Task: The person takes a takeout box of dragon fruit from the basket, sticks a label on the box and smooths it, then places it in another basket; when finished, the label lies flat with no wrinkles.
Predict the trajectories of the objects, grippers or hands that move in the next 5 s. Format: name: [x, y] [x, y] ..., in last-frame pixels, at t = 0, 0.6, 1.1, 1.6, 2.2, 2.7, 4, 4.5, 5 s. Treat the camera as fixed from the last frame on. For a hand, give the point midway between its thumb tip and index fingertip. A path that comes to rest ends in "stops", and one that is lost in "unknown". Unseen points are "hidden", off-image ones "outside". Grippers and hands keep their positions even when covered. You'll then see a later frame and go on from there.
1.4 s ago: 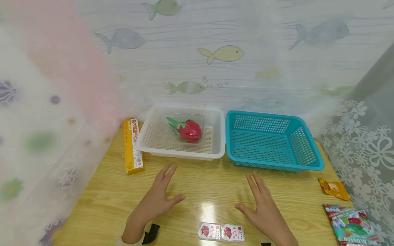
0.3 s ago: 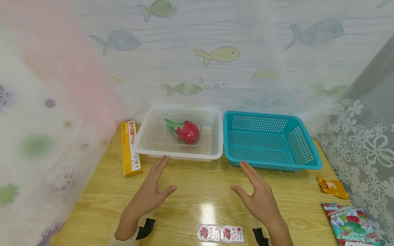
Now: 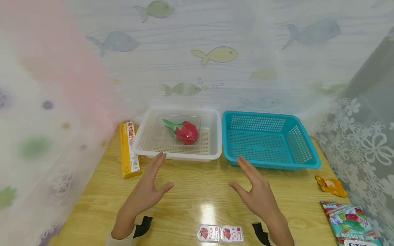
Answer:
left hand: [168, 169] [168, 163] [165, 155] [162, 150] [158, 145] [157, 141] [156, 129] [157, 123] [159, 120]
right hand: [231, 171] [222, 162] [220, 155] [221, 149] [216, 143] [212, 138] [201, 123] [199, 118] [197, 117]

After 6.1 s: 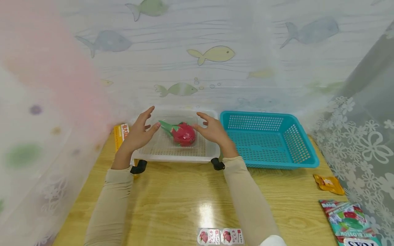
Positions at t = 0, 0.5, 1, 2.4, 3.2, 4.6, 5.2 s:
right hand: [193, 119] [190, 118] [189, 117] [188, 118] [187, 124] [184, 131] [185, 133]

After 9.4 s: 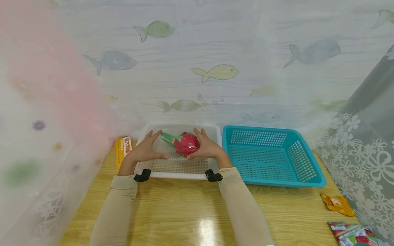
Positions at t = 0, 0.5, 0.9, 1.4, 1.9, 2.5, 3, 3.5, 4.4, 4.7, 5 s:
clear plastic takeout box with dragon fruit: [178, 143] [179, 143] [181, 143] [182, 145] [184, 147] [188, 151] [192, 156] [195, 160] [200, 169] [203, 173] [205, 176]
left hand: [163, 143] [164, 143] [165, 143] [165, 144] [167, 147] [171, 152] [175, 156] [178, 162] [184, 171] [186, 174] [188, 179]
right hand: [188, 142] [190, 142] [192, 142] [193, 143] [196, 145] [201, 150] [205, 154] [209, 160] [215, 169] [218, 173] [220, 178]

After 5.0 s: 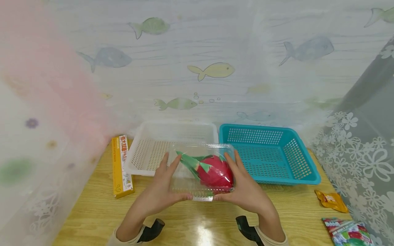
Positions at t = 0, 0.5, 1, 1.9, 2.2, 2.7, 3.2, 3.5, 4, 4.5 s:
clear plastic takeout box with dragon fruit: [202, 172] [205, 178] [208, 185] [212, 193] [212, 196] [214, 204] [214, 207] [215, 209] [215, 212] [215, 212]
left hand: [186, 174] [189, 182] [191, 189] [194, 196] [194, 200] [196, 206] [197, 210] [197, 213] stops
right hand: [216, 173] [219, 180] [222, 187] [226, 195] [227, 199] [229, 204] [230, 208] [229, 210] [231, 214] [232, 214]

